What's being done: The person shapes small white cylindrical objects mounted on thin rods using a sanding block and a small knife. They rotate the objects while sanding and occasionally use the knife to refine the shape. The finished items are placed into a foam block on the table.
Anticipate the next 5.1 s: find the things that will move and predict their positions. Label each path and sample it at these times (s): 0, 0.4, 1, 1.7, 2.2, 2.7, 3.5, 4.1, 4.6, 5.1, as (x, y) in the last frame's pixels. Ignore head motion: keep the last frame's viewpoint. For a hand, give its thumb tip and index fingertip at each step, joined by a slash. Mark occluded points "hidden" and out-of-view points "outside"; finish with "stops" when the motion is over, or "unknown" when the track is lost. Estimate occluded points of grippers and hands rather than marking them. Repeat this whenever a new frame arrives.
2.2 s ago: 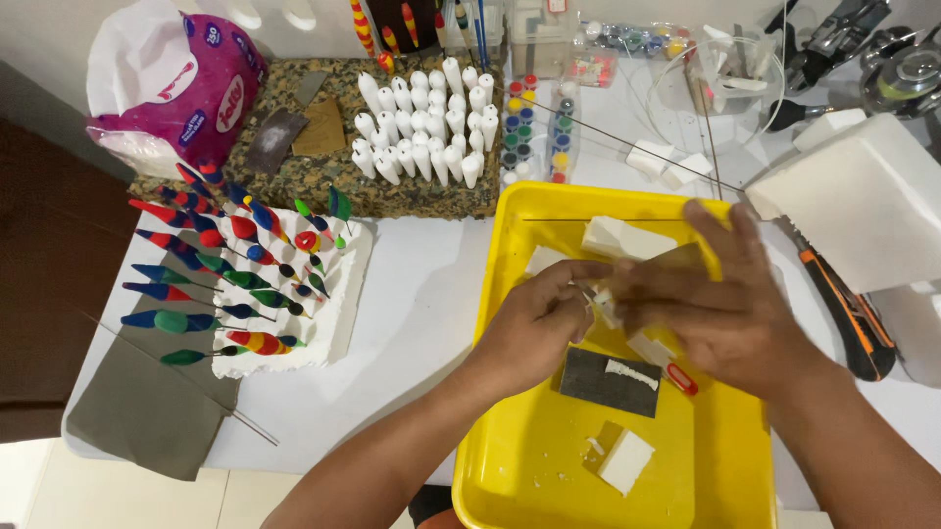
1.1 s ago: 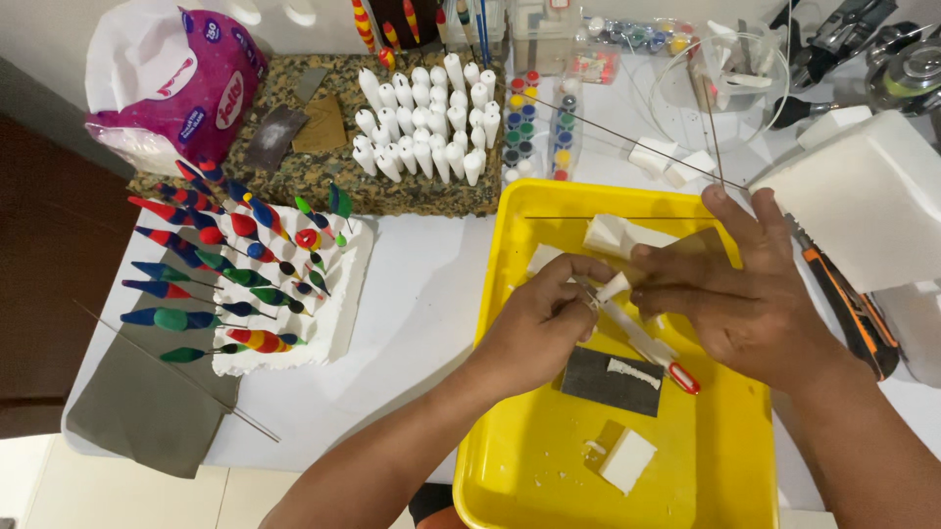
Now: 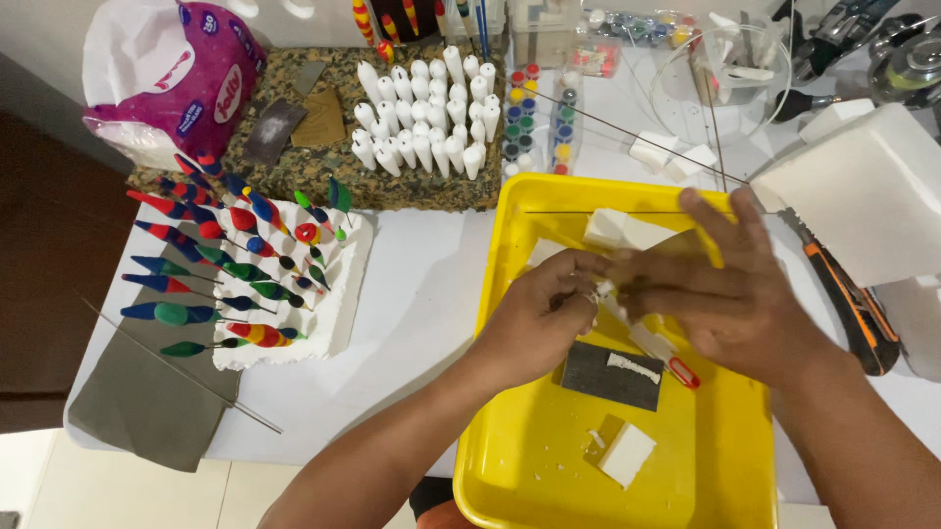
tapered white foam float body: (606, 289) (612, 284) (614, 281) hidden hidden (652, 225) (758, 239) (643, 303) (627, 297) (630, 303)
thin wooden stick: (593, 297) (591, 298) (594, 293) (605, 288) (614, 285) (601, 262) (604, 302) (586, 376) stops
brown sandpaper piece: (673, 253) (686, 252) (691, 249) (657, 269) (706, 248) (742, 264) (611, 352) (604, 356) stops
left hand: (577, 311)/(611, 277) (578, 310)/(616, 288) (573, 309)/(610, 264) (578, 304)/(613, 286) (575, 312)/(615, 287) (560, 287)/(590, 278) (576, 303)/(595, 295) (631, 324)/(638, 277) (624, 326)/(619, 291) (627, 324)/(630, 295)
right hand: (646, 296)/(623, 311) (672, 279)/(627, 300) (675, 276)/(629, 293) (646, 307)/(619, 310) (682, 272)/(638, 285) (798, 268)/(781, 262) (760, 259)/(776, 219) (645, 326)/(675, 260) (640, 312)/(673, 288) (644, 317)/(634, 273)

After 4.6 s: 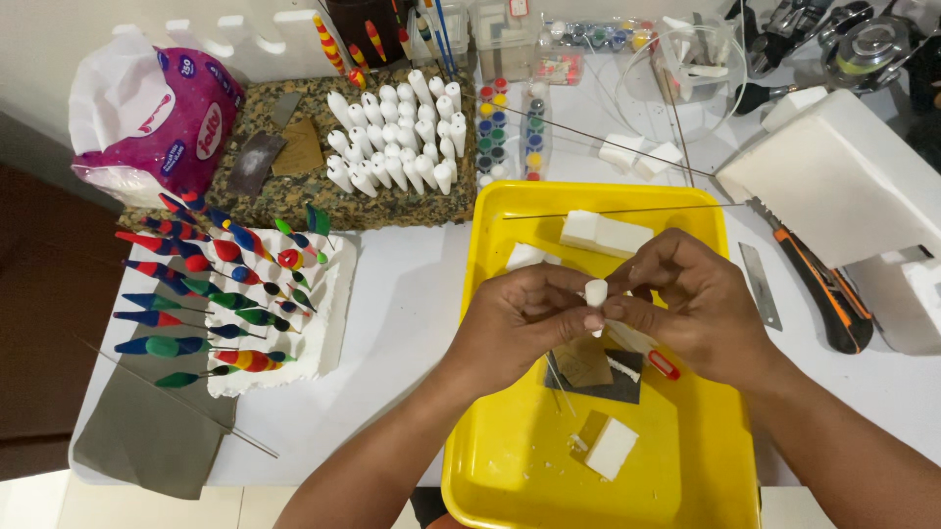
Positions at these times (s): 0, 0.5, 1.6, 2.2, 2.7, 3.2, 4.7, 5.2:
tapered white foam float body: (595, 295) (596, 301) (495, 237) (554, 273) (557, 274) (555, 274) (572, 294) (571, 292)
long thin metal wire: (620, 210) (620, 210) (632, 204) (694, 267) (719, 287) (721, 285) (715, 297) (712, 292)
left hand: (593, 323)/(586, 290) (594, 322)/(595, 294) (494, 248)/(493, 216) (558, 287)/(565, 264) (563, 284)/(569, 261) (560, 284)/(569, 263) (570, 301)/(587, 282) (568, 298)/(583, 281)
right hand: (610, 309)/(639, 283) (611, 314)/(597, 272) (542, 219)/(546, 206) (685, 255)/(668, 262) (656, 282)/(650, 277) (655, 277)/(645, 277) (611, 296)/(613, 291) (610, 295)/(616, 286)

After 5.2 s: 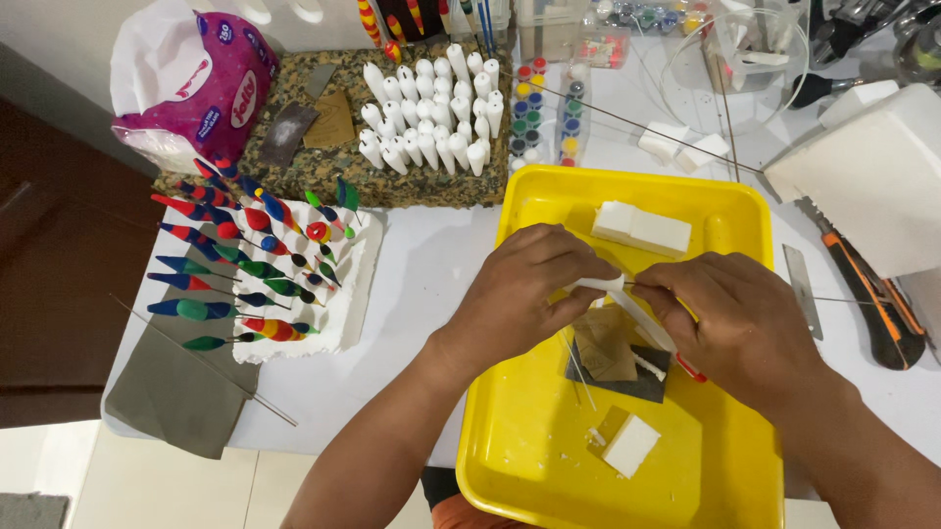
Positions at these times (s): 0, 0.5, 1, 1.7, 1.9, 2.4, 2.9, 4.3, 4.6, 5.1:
tapered white foam float body: (601, 284) (602, 287) (597, 278) (622, 268) (630, 262) (644, 267) (596, 221) (512, 156) (398, 99) (332, 151)
long thin metal wire: (750, 294) (748, 295) (749, 287) (735, 281) (740, 278) (749, 272) (737, 253) (623, 324) stops
left hand: (598, 290)/(615, 273) (598, 293)/(615, 274) (598, 286)/(612, 268) (579, 272)/(585, 258) (582, 262)/(579, 258) (591, 285)/(596, 284) (545, 233)/(548, 234) (503, 195)/(506, 192) (476, 189)/(439, 176) (498, 201)/(480, 193)
right hand: (641, 290)/(649, 281) (641, 293)/(638, 281) (655, 278)/(657, 274) (669, 279)/(665, 273) (680, 267)/(678, 265) (688, 263)/(690, 262) (665, 275)/(655, 273) (546, 133)/(544, 128) (430, 73)/(429, 84) (323, 122)/(337, 141)

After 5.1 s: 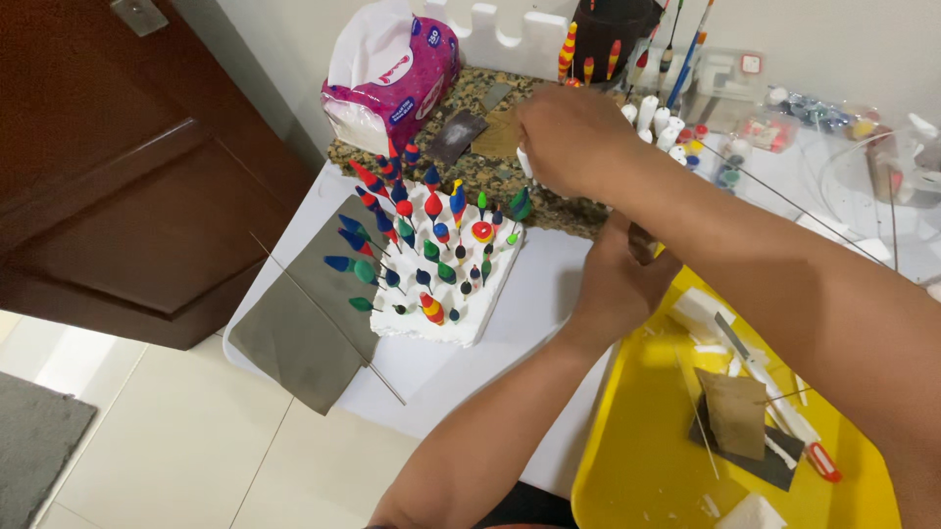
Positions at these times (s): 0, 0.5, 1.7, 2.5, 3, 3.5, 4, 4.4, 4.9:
thin wooden stick: (700, 426) (700, 426) (700, 426) (700, 426) (700, 426) (700, 426) (700, 426) (683, 396) (849, 304)
brown sandpaper piece: (734, 413) (734, 413) (734, 413) (734, 413) (734, 413) (734, 413) (764, 411) (757, 416) (749, 422)
long thin metal wire: (788, 394) (788, 394) (788, 394) (788, 394) (897, 378) (921, 383) (933, 376) stops
chunky white foam block: (701, 314) (701, 314) (701, 314) (701, 314) (701, 314) (701, 314) (702, 314) (733, 304) (756, 326)
left hand: (679, 246)/(655, 234) (689, 253)/(655, 244) (684, 250)/(667, 235) (690, 255)/(702, 245) (736, 340)/(801, 292) (689, 327)/(752, 285) (691, 325)/(732, 292) (720, 325)/(754, 277) (742, 337)/(774, 288)
right hand: (526, 134)/(526, 154) (548, 147)/(546, 172) (538, 169)/(550, 171) (678, 108)/(678, 103) (860, 332)/(865, 339) (776, 403)/(789, 383) (807, 403)/(789, 388) (696, 441)/(718, 428) (868, 378)/(860, 371)

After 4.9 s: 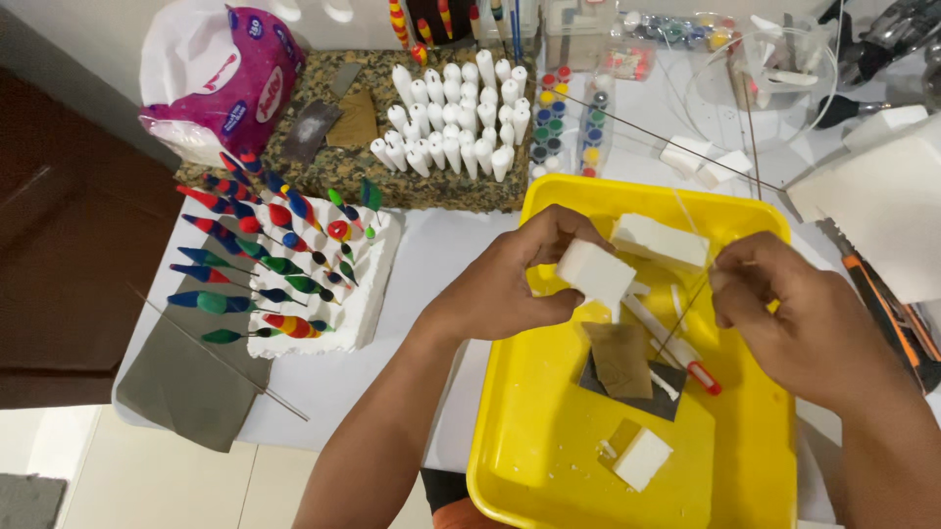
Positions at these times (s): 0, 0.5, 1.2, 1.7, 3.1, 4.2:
thin wooden stick: (694, 228) (696, 224) (615, 469) (664, 296) (676, 297) (773, 214)
chunky white foam block: (595, 273) (594, 298) (579, 279) stops
small flat white foam block: (643, 458) (643, 458) (646, 460) (648, 298) (653, 313) (595, 359)
left hand: (579, 290)/(596, 234) (577, 319)/(606, 273) (580, 297)/(613, 254) (649, 319)/(648, 283) (656, 345)/(665, 269) (576, 371)/(613, 347)
right hand: (719, 297)/(713, 292) (708, 261)/(716, 225) (678, 473)/(634, 446) (657, 325)/(640, 278) (666, 336)/(664, 293) (786, 238)/(784, 216)

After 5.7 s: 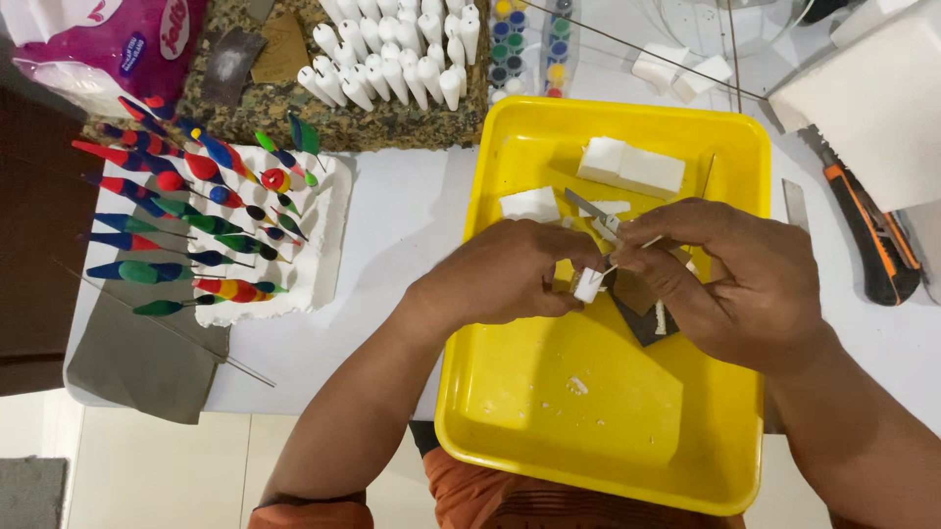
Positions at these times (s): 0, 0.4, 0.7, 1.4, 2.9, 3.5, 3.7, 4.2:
thin wooden stick: (629, 257) (630, 255) (628, 255) (621, 251) (620, 251) (609, 258) (610, 251) (633, 273)
right hand: (626, 251)/(635, 232) (627, 251)/(627, 233) (629, 252)/(630, 233) (613, 255)/(612, 232) (609, 263)/(624, 250) (610, 260)/(602, 243) (614, 252)/(608, 232) (668, 250)/(664, 231)

